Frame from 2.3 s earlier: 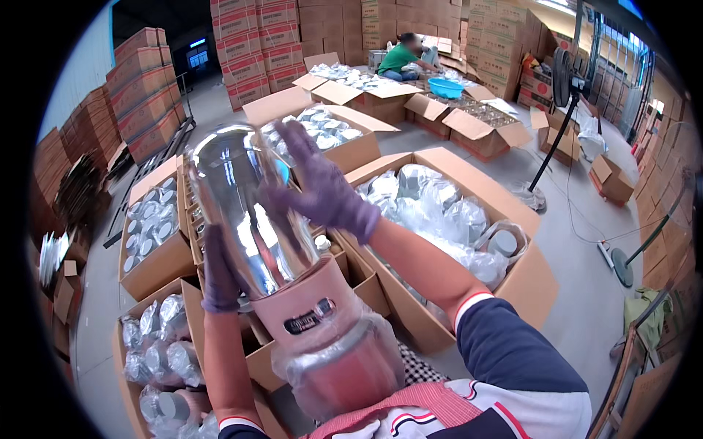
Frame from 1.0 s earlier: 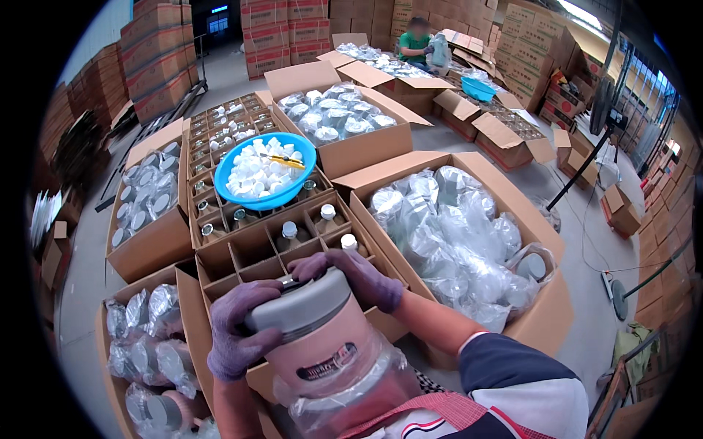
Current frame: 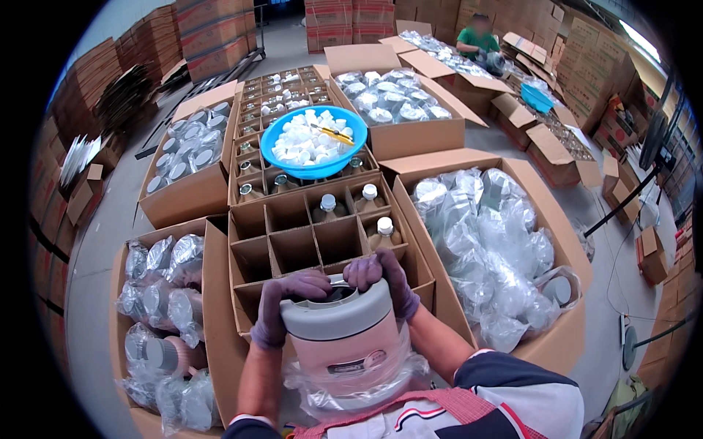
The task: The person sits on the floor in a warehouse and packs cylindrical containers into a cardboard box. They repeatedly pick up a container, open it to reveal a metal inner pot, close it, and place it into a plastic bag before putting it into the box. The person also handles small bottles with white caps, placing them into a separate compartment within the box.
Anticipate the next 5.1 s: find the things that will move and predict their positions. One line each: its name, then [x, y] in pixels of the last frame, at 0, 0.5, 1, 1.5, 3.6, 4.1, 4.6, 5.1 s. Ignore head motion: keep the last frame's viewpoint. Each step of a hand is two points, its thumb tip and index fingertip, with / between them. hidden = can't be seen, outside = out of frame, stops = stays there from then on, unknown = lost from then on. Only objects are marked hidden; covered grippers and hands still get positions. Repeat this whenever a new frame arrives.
pink flask shell in plastic bag: [349, 357] [356, 363] [383, 333] [400, 341] [368, 388] [175, 356] [200, 336] [196, 338]
gray screw-on flask base: [336, 305] [347, 324] [374, 276] [387, 275] [431, 264] hidden hidden hidden
left hand: [270, 283]/[316, 295] [297, 332]/[325, 320] [309, 272]/[348, 266] [369, 289]/[367, 252] [337, 400]/[316, 362] [181, 396]/[177, 389] [204, 355]/[198, 341] [184, 324]/[178, 310]
right hand: [382, 254]/[380, 288] [389, 297]/[370, 303] [418, 202]/[398, 241] [424, 201]/[409, 240] [455, 209]/[449, 215] [280, 311]/[280, 305] [206, 358]/[180, 326] [274, 341]/[267, 313]

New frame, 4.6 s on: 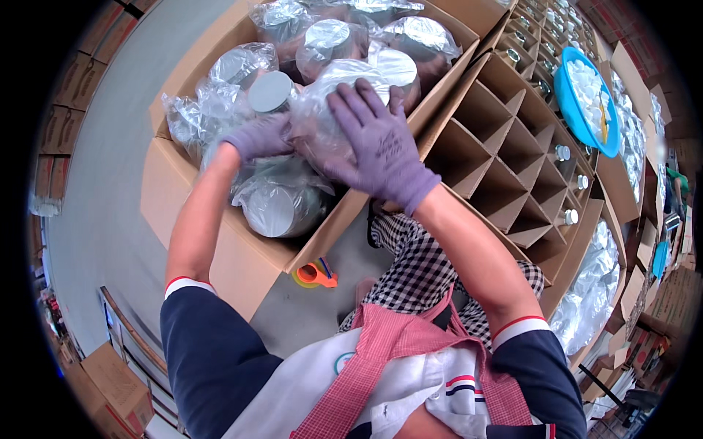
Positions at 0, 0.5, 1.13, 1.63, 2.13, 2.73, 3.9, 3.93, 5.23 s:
pink flask shell in plastic bag: [330, 121] [317, 117] hidden hidden hidden [323, 107] stops
green flask shell in plastic bag: hidden hidden [544, 305] [544, 305] [554, 283] [558, 369] [510, 280] stops
silver glass flask liner: [565, 218] [565, 218] [565, 218] [565, 218] [565, 218] [565, 218] [565, 218] [565, 218] [636, 262]
gray screw-on flask base: hidden hidden hidden hidden hidden [613, 357] [627, 255] [627, 255] hidden
left hand: [297, 137]/[303, 116] [308, 87]/[310, 67] [582, 238]/[581, 225] [540, 295]/[554, 298] [526, 313]/[524, 316] [541, 265]/[543, 251] [653, 248]/[633, 186] [654, 236]/[631, 174] [662, 264]/[678, 222]
right hand: [329, 159]/[334, 99] [454, 228]/[471, 198] [548, 351]/[552, 351] [545, 333]/[545, 332] [544, 335]/[541, 335] [608, 381]/[619, 356] [616, 230]/[610, 220] [621, 234]/[613, 219] [653, 284]/[647, 243]

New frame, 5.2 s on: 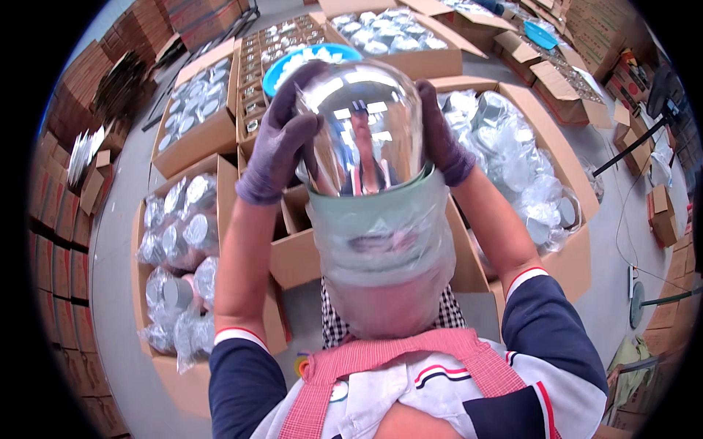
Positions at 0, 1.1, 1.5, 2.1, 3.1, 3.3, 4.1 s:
green flask shell in plastic bag: [382, 252] [382, 252] [367, 251] [359, 261] [367, 271] [367, 257] [363, 245]
silver glass flask liner: [362, 132] [341, 160] hidden hidden hidden hidden hidden
gray screw-on flask base: hidden [333, 121] [352, 150] [346, 180] [354, 188] [359, 174] [346, 176]
left hand: [321, 119]/[320, 67] [305, 145]/[307, 97] [329, 170]/[339, 143] [302, 168]/[329, 165] [297, 172]/[334, 178] [325, 169]/[341, 162] [314, 167]/[330, 156]
right hand: [422, 93]/[383, 93] [390, 89]/[361, 104] [400, 113]/[367, 135] [396, 130]/[378, 164] [420, 135]/[408, 172] [412, 133]/[395, 162] [397, 132]/[371, 143]

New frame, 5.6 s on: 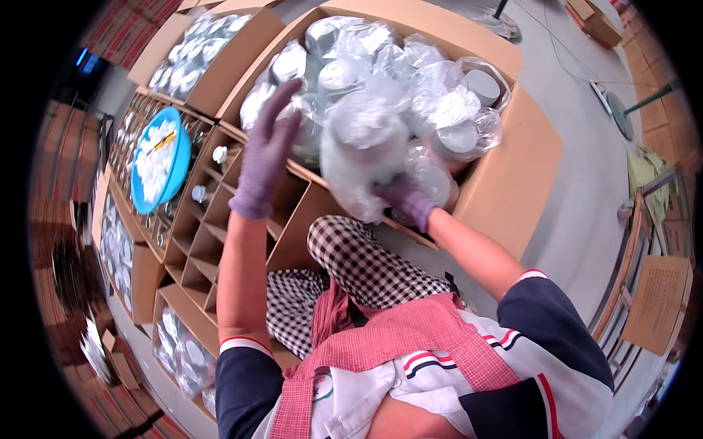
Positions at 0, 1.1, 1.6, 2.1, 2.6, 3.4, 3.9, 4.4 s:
green flask shell in plastic bag: [365, 154] [351, 164] stops
green flask shell in plastic bag: hidden [367, 118] [300, 132] [307, 262] [282, 291] [272, 266] [272, 266] [282, 300]
silver glass flask liner: [203, 195] [203, 195] [203, 195] [203, 195] [203, 195] [188, 195] [174, 195] [190, 274]
gray screw-on flask base: hidden hidden [427, 95] [220, 233] [196, 291] [201, 177] hidden hidden
left hand: [303, 117]/[298, 91] [398, 134]/[410, 131] [231, 172]/[228, 127] [219, 310]/[207, 279] [160, 345]/[176, 286] [161, 190]/[170, 181] [171, 207]/[153, 190] [154, 293]/[151, 244]
right hand: [373, 187]/[384, 188] [437, 121]/[454, 133] [440, 123]/[457, 101] [202, 228]/[232, 202] [172, 236]/[195, 260] [205, 144]/[200, 155] [205, 166]/[215, 168] [206, 285]/[185, 226]

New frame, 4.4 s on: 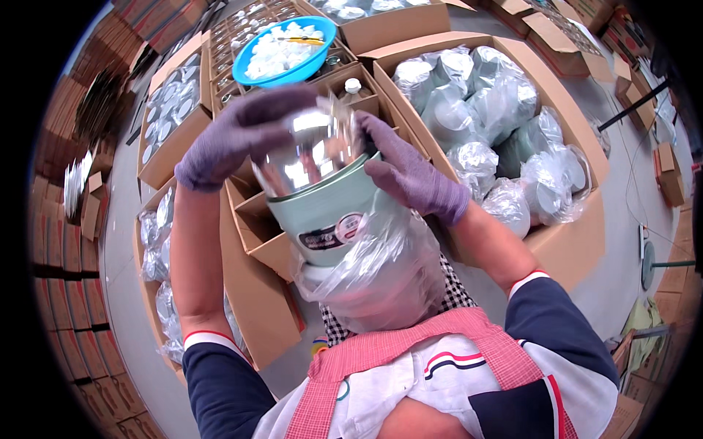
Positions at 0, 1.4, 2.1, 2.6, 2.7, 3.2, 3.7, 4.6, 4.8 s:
green flask shell in plastic bag: [357, 241] [366, 239] [367, 216] [432, 335] [460, 273] [340, 231] [552, 190] [510, 151] [510, 151]
gray screw-on flask base: hidden [344, 159] [340, 140] [484, 303] [518, 200] [275, 129] hidden hidden hidden
left hand: [290, 129]/[310, 91] [324, 198]/[332, 153] [300, 136]/[325, 115] [440, 346]/[454, 293] [386, 331]/[396, 287] [247, 156]/[256, 145] [459, 109]/[453, 105] [535, 141]/[542, 135] [529, 165]/[534, 162]
right hand: [355, 170]/[355, 107] [402, 107]/[368, 139] [368, 94]/[342, 118] [482, 214]/[487, 175] [498, 185]/[507, 153] [443, 213]/[439, 183] [532, 222]/[528, 219] [531, 196]/[540, 200] [529, 193]/[537, 198]

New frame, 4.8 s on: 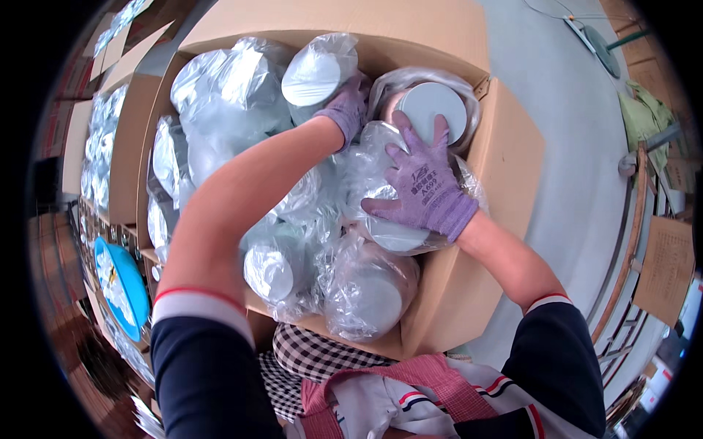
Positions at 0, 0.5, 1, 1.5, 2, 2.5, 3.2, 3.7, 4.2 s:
green flask shell in plastic bag: [319, 86] [159, 193] [292, 419] [285, 432] [265, 411] [275, 406] stops
silver glass flask liner: [166, 274] [166, 274] [166, 274] [166, 274] [166, 274] [174, 259] [171, 433] [251, 329] [251, 329]
gray screw-on flask base: hidden [333, 87] [211, 422] [231, 432] [202, 393] [207, 321] outside [207, 345] [191, 425]
left hand: [359, 118]/[363, 103] [124, 292]/[105, 274] [215, 415]/[199, 397] outside/[215, 438] outside/[161, 413] [177, 345]/[180, 335] outside/[130, 419] [195, 350]/[184, 342] outside/[178, 426]
right hand: [369, 205]/[396, 173] [372, 177]/[389, 144] outside/[206, 417] outside [151, 390]/[163, 372] [172, 260]/[162, 252] [129, 402]/[123, 373] [172, 291]/[177, 297] [153, 388]/[173, 389]

